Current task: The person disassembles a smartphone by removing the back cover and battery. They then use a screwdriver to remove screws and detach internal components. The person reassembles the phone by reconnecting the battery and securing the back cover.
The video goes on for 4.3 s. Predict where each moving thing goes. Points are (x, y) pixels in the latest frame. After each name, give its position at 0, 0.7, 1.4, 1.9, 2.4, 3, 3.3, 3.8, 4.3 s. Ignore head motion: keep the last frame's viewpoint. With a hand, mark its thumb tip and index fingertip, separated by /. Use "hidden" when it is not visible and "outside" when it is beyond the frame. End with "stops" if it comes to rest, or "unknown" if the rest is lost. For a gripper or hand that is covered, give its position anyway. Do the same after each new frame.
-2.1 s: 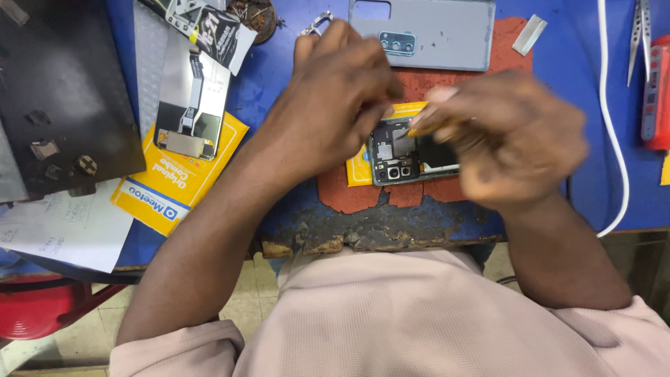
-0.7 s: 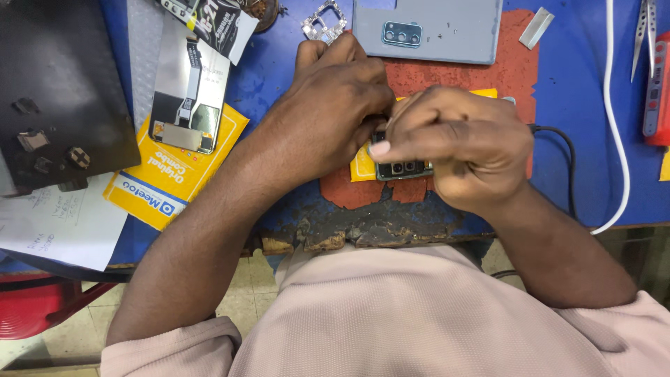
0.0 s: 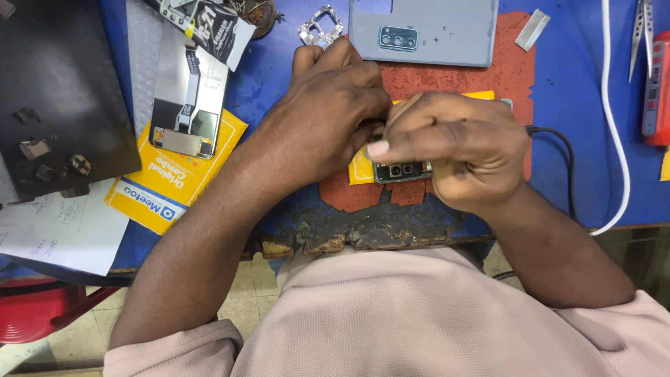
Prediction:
orange precision screwdriver: hidden hidden (408, 136) (434, 118) (463, 98) (613, 38) (454, 130) hidden hidden
left hand: (381, 133)/(383, 119) (381, 133)/(385, 117) (375, 152)/(380, 137) (389, 134)/(386, 120) (391, 119)/(395, 100) (432, 37)/(436, 28) (406, 117)/(412, 101) (395, 142)/(416, 117) (394, 143)/(414, 116)
right hand: (413, 142)/(384, 148) (410, 135)/(382, 138) (433, 122)/(424, 123) (440, 114)/(438, 92) (466, 83)/(479, 68) (593, 41)/(643, 28) (466, 116)/(488, 98) (424, 159)/(415, 162) (420, 161)/(411, 164)

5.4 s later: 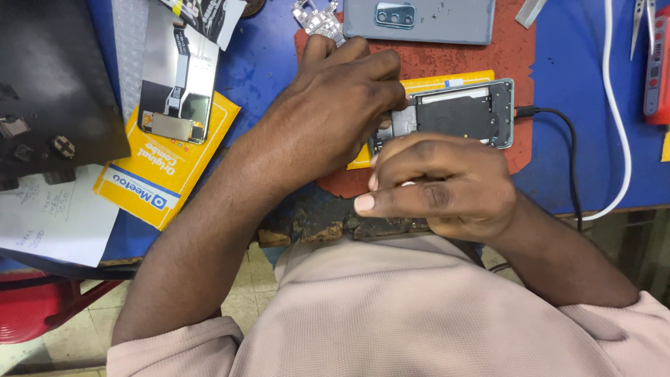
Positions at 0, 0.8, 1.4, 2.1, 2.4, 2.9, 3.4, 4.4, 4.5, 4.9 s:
orange precision screwdriver: hidden hidden hidden hidden hidden (443, 144) (491, 126) (490, 136) (489, 137) (626, 122)
left hand: (392, 122)/(403, 103) (386, 123)/(400, 104) (388, 123)/(398, 106) (385, 124)/(397, 106) (387, 122)/(399, 104) (382, 142)/(385, 132) (383, 176)/(391, 152) (378, 169)/(378, 157) (382, 159)/(385, 151) (454, 27)/outside
right hand: (383, 203)/(363, 202) (399, 183)/(378, 185) (389, 192)/(375, 190) (401, 178)/(382, 182) (398, 166)/(383, 171) (478, 141)/(487, 132) (509, 119)/(535, 111) (495, 138)/(522, 121) (496, 137)/(522, 123) (605, 134)/(650, 94)

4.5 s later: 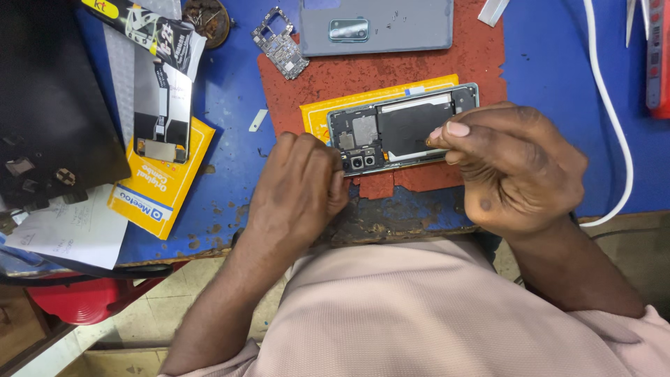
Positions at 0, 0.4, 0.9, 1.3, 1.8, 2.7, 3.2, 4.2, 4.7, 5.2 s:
orange precision screwdriver: (431, 140) (592, 111) (494, 159) (527, 159) (520, 162) (505, 170) (462, 179) (447, 178) (452, 172) (462, 174)
black motherboard cover with flat charging pad: (398, 131) (398, 131) (398, 131) (398, 131) (411, 125) (407, 130) (365, 148) (359, 152) stops
left hand: (341, 168)/(337, 160) (391, 28)/outside (344, 81)/(351, 61) (412, 167)/(411, 98) (408, 167)/(394, 106) (404, 170)/(389, 99) (374, 173)/(371, 122) (378, 180)/(370, 114) (377, 179)/(367, 114) (377, 179)/(361, 120)
right hand: (444, 139)/(457, 124) (567, 127)/(620, 75) (485, 171)/(447, 118) (499, 168)/(472, 106) (498, 171)/(470, 113) (492, 181)/(449, 133) (449, 192)/(401, 146) (427, 190)/(384, 148) (431, 182)/(386, 148) (441, 186)/(393, 144)

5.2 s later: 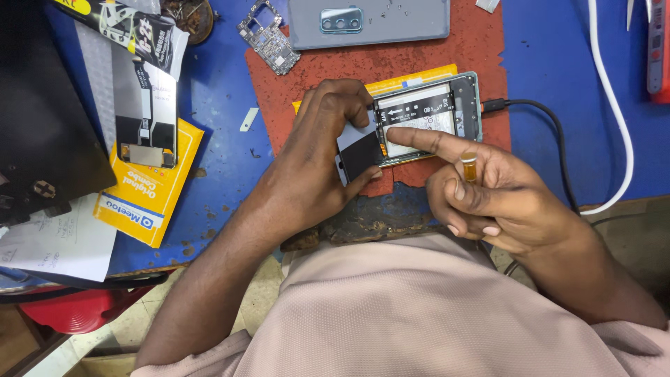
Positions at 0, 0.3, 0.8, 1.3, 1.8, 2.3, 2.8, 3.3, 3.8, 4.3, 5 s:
orange precision screwdriver: (470, 170) (461, 166) (464, 171) (472, 151) (466, 131) (461, 127) (464, 127) (463, 129) (475, 132) (481, 147) (451, 163)
opened smartphone: (412, 120) (412, 120) (412, 120) (409, 122) (408, 124) (405, 121) (405, 122) (405, 123) (405, 128) (396, 130) (399, 130)
black motherboard cover with flat charging pad: (358, 150) (360, 149) (363, 146) (382, 133) (393, 135) (389, 137) (391, 138) (391, 139) (391, 139) (289, 174) (218, 156)
left hand: (380, 176)/(363, 116) (380, 175)/(364, 111) (380, 177)/(367, 94) (382, 179)/(369, 94) (384, 181)/(372, 85) (383, 183)/(370, 87) (383, 184)/(370, 88) (385, 190)/(374, 88) (387, 189)/(372, 91) (343, 192)/(299, 119) (293, 183)/(224, 96)
right hand: (448, 184)/(396, 139) (443, 180)/(391, 140) (437, 183)/(387, 142) (440, 162)/(397, 128) (436, 138)/(389, 111) (438, 131)/(387, 114) (441, 132)/(392, 112) (440, 131)/(391, 115) (450, 145)/(405, 108) (438, 134)/(442, 118) (413, 163)/(422, 136)

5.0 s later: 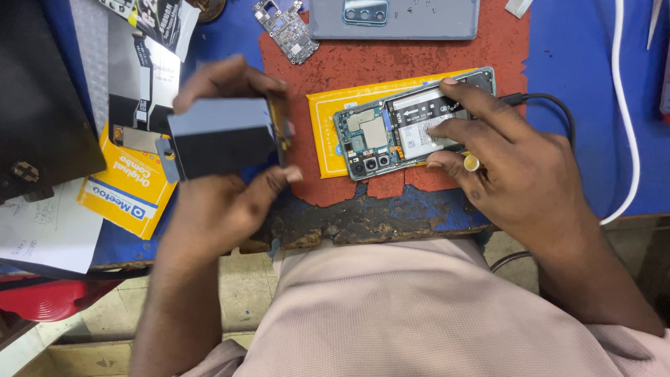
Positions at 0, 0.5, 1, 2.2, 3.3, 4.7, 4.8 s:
orange precision screwdriver: (470, 161) (443, 198) (434, 201) (419, 208) (456, 187) (448, 192) (449, 192)
black motherboard cover with flat charging pad: (228, 139) (310, 54) (307, 47) stops
left hand: (306, 174)/(235, 72) (295, 115)/(254, 10) (305, 118)/(264, 24) (309, 131)/(302, 64) (361, 177)/(376, 137) (368, 187)/(379, 121) (370, 186)/(379, 121)
right hand: (429, 159)/(441, 131) (412, 178)/(408, 158) (415, 171)/(399, 155) (404, 172)/(387, 150) (412, 164)/(415, 138) (408, 169)/(412, 145) (409, 169)/(412, 145)

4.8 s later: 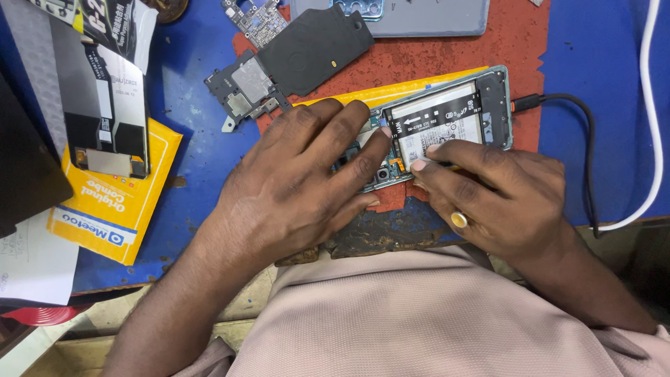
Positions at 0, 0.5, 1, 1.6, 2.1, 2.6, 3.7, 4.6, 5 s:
orange precision screwdriver: (459, 217) (457, 215) (457, 215) (462, 219) (462, 221) (465, 222) (495, 220) (442, 156) (421, 143)
left hand: (370, 208)/(381, 140) (377, 212)/(380, 130) (380, 214)/(375, 127) (385, 141)/(385, 120) (379, 147)/(375, 120) (377, 154)/(377, 134) (312, 128)/(311, 117) (322, 140)/(330, 132) (345, 179)/(348, 154)
right hand: (414, 186)/(418, 164) (410, 188)/(416, 164) (413, 187)/(416, 162) (415, 184)/(418, 162) (415, 189)/(416, 169) (418, 186)/(421, 169) (453, 160)/(452, 158) (404, 152)/(414, 138) (389, 149)/(397, 124)

